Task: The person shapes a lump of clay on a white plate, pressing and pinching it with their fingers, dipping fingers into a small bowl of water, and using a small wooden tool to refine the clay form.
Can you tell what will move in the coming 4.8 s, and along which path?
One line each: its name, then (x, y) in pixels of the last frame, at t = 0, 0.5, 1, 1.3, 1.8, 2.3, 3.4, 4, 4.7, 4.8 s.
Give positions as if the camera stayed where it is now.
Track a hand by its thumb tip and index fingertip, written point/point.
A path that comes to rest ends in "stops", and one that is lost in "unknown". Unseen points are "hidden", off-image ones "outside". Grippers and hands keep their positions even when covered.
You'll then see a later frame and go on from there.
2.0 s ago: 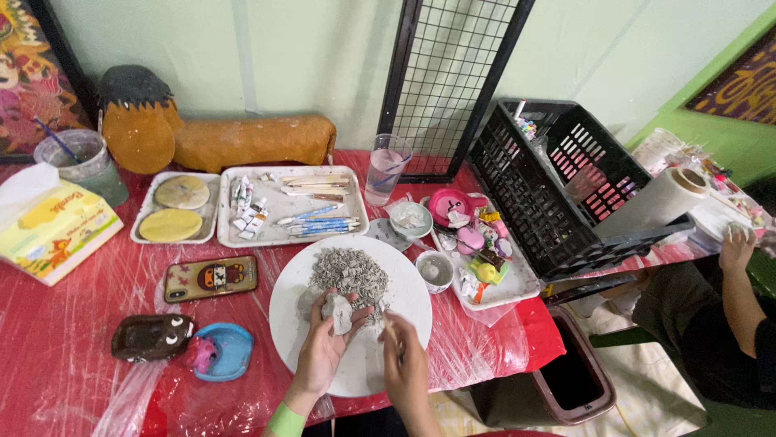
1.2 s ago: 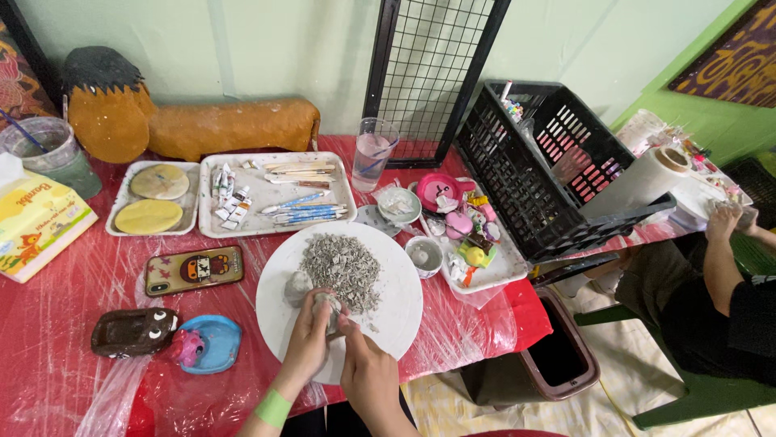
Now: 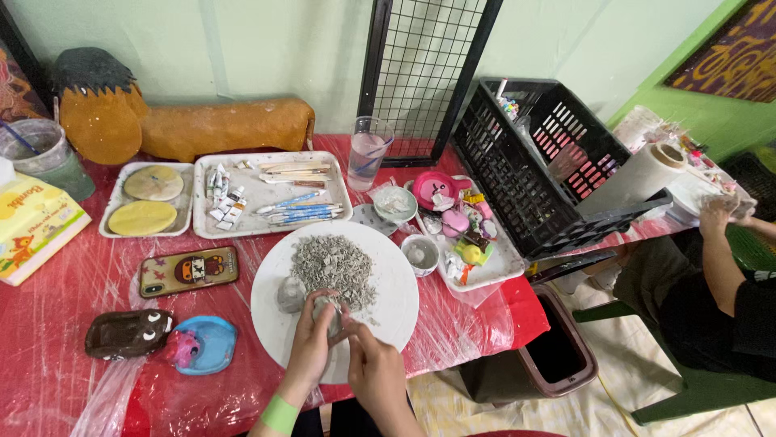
carved gray clay lump: (326, 314) (324, 315) (321, 308) (331, 316) (330, 308) (324, 305) (323, 310) (313, 306) (307, 320) (294, 328)
wooden sculpting tool: (347, 322) (344, 333) (344, 329) (355, 332) (372, 336) (341, 317) (343, 329) (349, 329) (357, 329) (340, 323)
left hand: (328, 306)/(335, 297) (320, 301)/(329, 297) (319, 297)/(328, 290) (324, 298)/(335, 294) (338, 298)/(343, 293) (318, 289)/(327, 284) (318, 289)/(326, 289) (313, 291)/(318, 290) (315, 326)/(306, 306) (309, 331)/(294, 309)
right hand: (353, 340)/(344, 328) (351, 356)/(341, 338) (352, 355)/(345, 337) (350, 362)/(342, 342) (376, 354)/(374, 329) (353, 338)/(344, 321) (345, 341)/(337, 326) (341, 348)/(333, 333) (356, 338)/(348, 320) (350, 339)/(341, 319)

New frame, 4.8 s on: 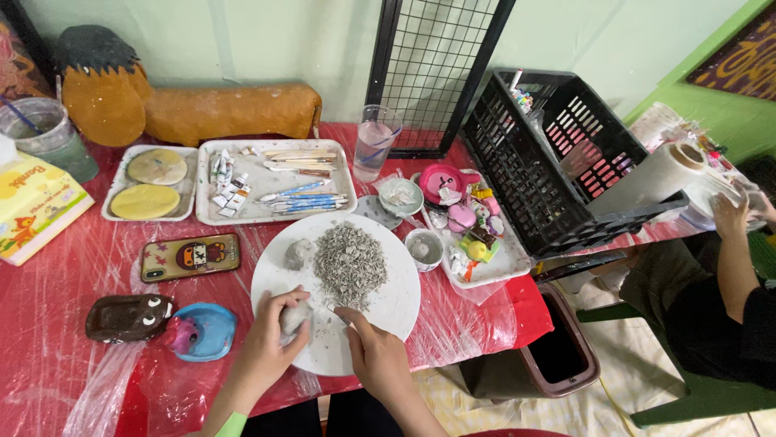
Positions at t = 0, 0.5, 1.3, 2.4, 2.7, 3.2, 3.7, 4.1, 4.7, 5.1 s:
carved gray clay lump: (295, 318) (322, 318) (308, 332) (322, 333) (336, 326) (345, 297) stops
wooden sculpting tool: (341, 316) (364, 322) (334, 336) (340, 324) (374, 328) (383, 347) (387, 326) (384, 329) (382, 327) (377, 327)
phone in cartoon case: (190, 256) (190, 256) (190, 256) (190, 256) (190, 256) (190, 256) (203, 254) (73, 274) (49, 282) (49, 282)
brown clay dish with eyes: (130, 317) (130, 317) (130, 317) (130, 317) (130, 317) (130, 317) (130, 317) (130, 317) (128, 319) (201, 250)
blue dish with pink figure: (200, 331) (200, 331) (200, 331) (200, 331) (200, 331) (200, 331) (200, 331) (200, 331) (210, 329) (226, 301)
left hand: (309, 322)/(295, 300) (347, 335)/(323, 287) (327, 339)/(314, 307) (341, 342)/(331, 315) (355, 335)/(341, 297) (277, 287)/(276, 263) (212, 281)/(197, 237) (115, 289)/(73, 255) (231, 323)/(191, 286) (245, 295)/(240, 265)
right hand: (350, 332)/(342, 311) (365, 331)/(364, 308) (348, 350)/(334, 336) (353, 339)/(343, 327) (377, 337)/(378, 327) (374, 319)/(346, 332) (382, 304)/(357, 310) (378, 306)/(354, 310) stops

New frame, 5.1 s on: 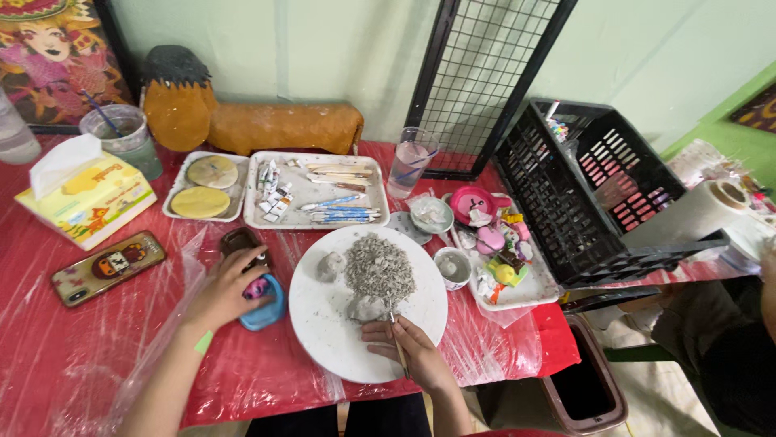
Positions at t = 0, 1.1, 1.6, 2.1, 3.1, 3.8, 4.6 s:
carved gray clay lump: (367, 308) (344, 323) (342, 325) (342, 326) (341, 320) (340, 318) (318, 327)
wooden sculpting tool: (398, 341) (383, 342) hidden hidden hidden (417, 346) (408, 348)
left hand: (273, 297)/(272, 268) (351, 327)/(344, 297) (350, 327)/(345, 308) (354, 331)/(347, 308) (346, 323)/(345, 307) (348, 319)/(348, 304) (312, 316)/(316, 312)
right hand: (397, 323)/(373, 324) (382, 354)/(376, 332) (361, 343)/(357, 335) (363, 352)/(359, 342) (355, 349)/(353, 336) (412, 350)/(414, 336) (403, 335)/(381, 341)

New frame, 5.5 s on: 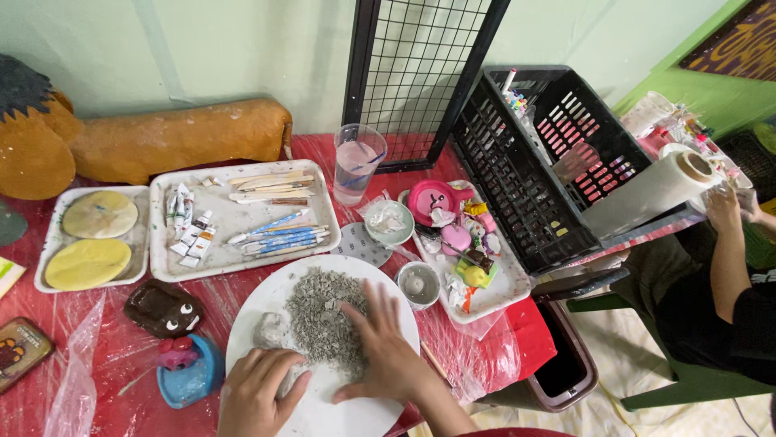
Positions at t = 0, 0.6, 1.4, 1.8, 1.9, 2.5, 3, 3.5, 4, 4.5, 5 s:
carved gray clay lump: (291, 376) (288, 377) (270, 369) stops
small white water bowl: (417, 285) (417, 285) (417, 285) (415, 284) (411, 284) (400, 255) (334, 333) (346, 335) (345, 330) (344, 326) (346, 321)
pile of gray clay shavings: (327, 316) (325, 317) (332, 323) (344, 347) (346, 346) (345, 333) (368, 320) (355, 301) (345, 326) (344, 326) (347, 320)
left hand: (304, 372)/(295, 359) (304, 373)/(297, 359) (301, 350)/(294, 329) (400, 269)/(395, 262) (406, 263)/(396, 259) (387, 246)/(380, 237) (315, 321)/(313, 315) (326, 318)/(322, 312) (326, 316)/(321, 313) (331, 313)/(325, 305) (329, 315)/(336, 282)
right hand: (337, 397)/(349, 300) (309, 348)/(302, 325) (325, 343)/(325, 331) (332, 352)/(332, 339) (333, 351)/(335, 341) (345, 343)/(347, 337) (364, 301)/(360, 311) (337, 287)/(337, 297) (343, 283)/(344, 296) (361, 277)/(343, 296) (384, 270)/(357, 258)

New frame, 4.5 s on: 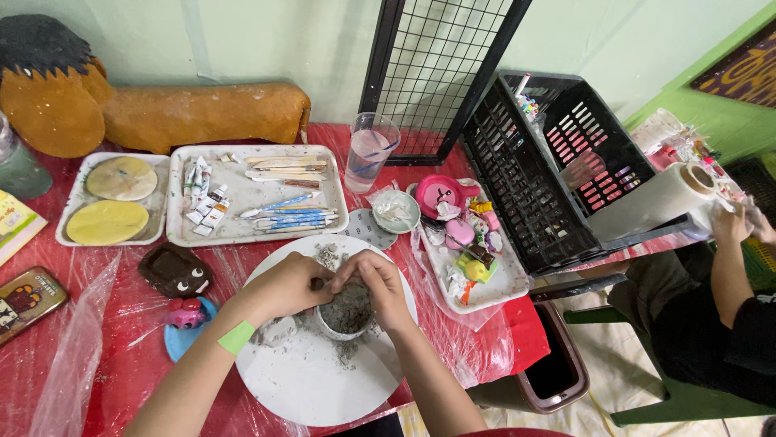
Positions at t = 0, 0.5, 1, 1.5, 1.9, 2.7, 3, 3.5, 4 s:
small white water bowl: (344, 308) (346, 303) (311, 323) (294, 364) (218, 404) (238, 386) (256, 378) (244, 389) (240, 392)
pile of gray clay shavings: (346, 306) (348, 303) (350, 302) (350, 302) (343, 301) (340, 312) (341, 315) (323, 292) (338, 287)
left hand: (332, 296)/(327, 288) (330, 297)/(340, 267) (295, 312)/(298, 255) (281, 350)/(281, 293) (199, 397)/(182, 345) (213, 379)/(206, 362) (297, 382)/(252, 323) (261, 366)/(239, 321) (224, 409)/(230, 338)
right hand: (365, 261)/(346, 278) (387, 256)/(362, 243) (344, 248)/(328, 234) (382, 257)/(359, 252) (359, 261)/(337, 252) (368, 283)/(355, 255) (339, 364)/(343, 283) (312, 304)/(312, 271) (332, 285)/(338, 271)

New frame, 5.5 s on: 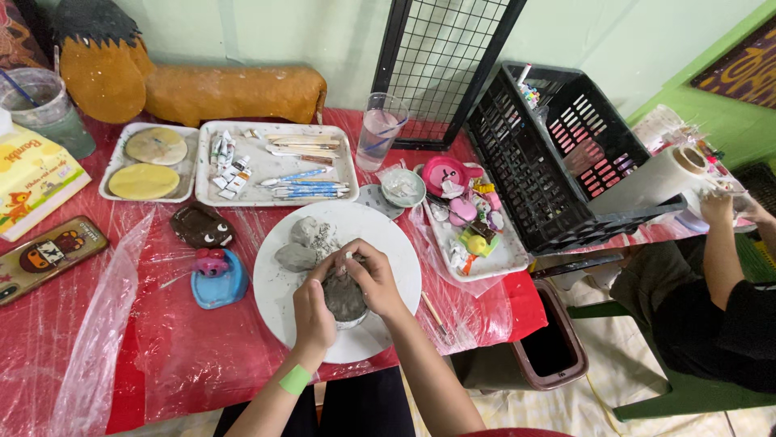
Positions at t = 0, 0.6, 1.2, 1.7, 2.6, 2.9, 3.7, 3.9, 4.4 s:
left hand: (311, 281)/(334, 255) (319, 281)/(333, 256) (359, 311)/(354, 277) (347, 321)/(345, 299) (361, 326)/(340, 298) (361, 326)/(351, 288) (354, 338)/(330, 298) (356, 338)/(330, 297) (361, 346)/(330, 302)
right hand: (347, 262)/(342, 263) (341, 257)/(333, 271) (406, 233)/(391, 240) (385, 236)/(370, 247) (392, 232)/(371, 240) (390, 232)/(370, 240) (385, 232)/(365, 242) stops

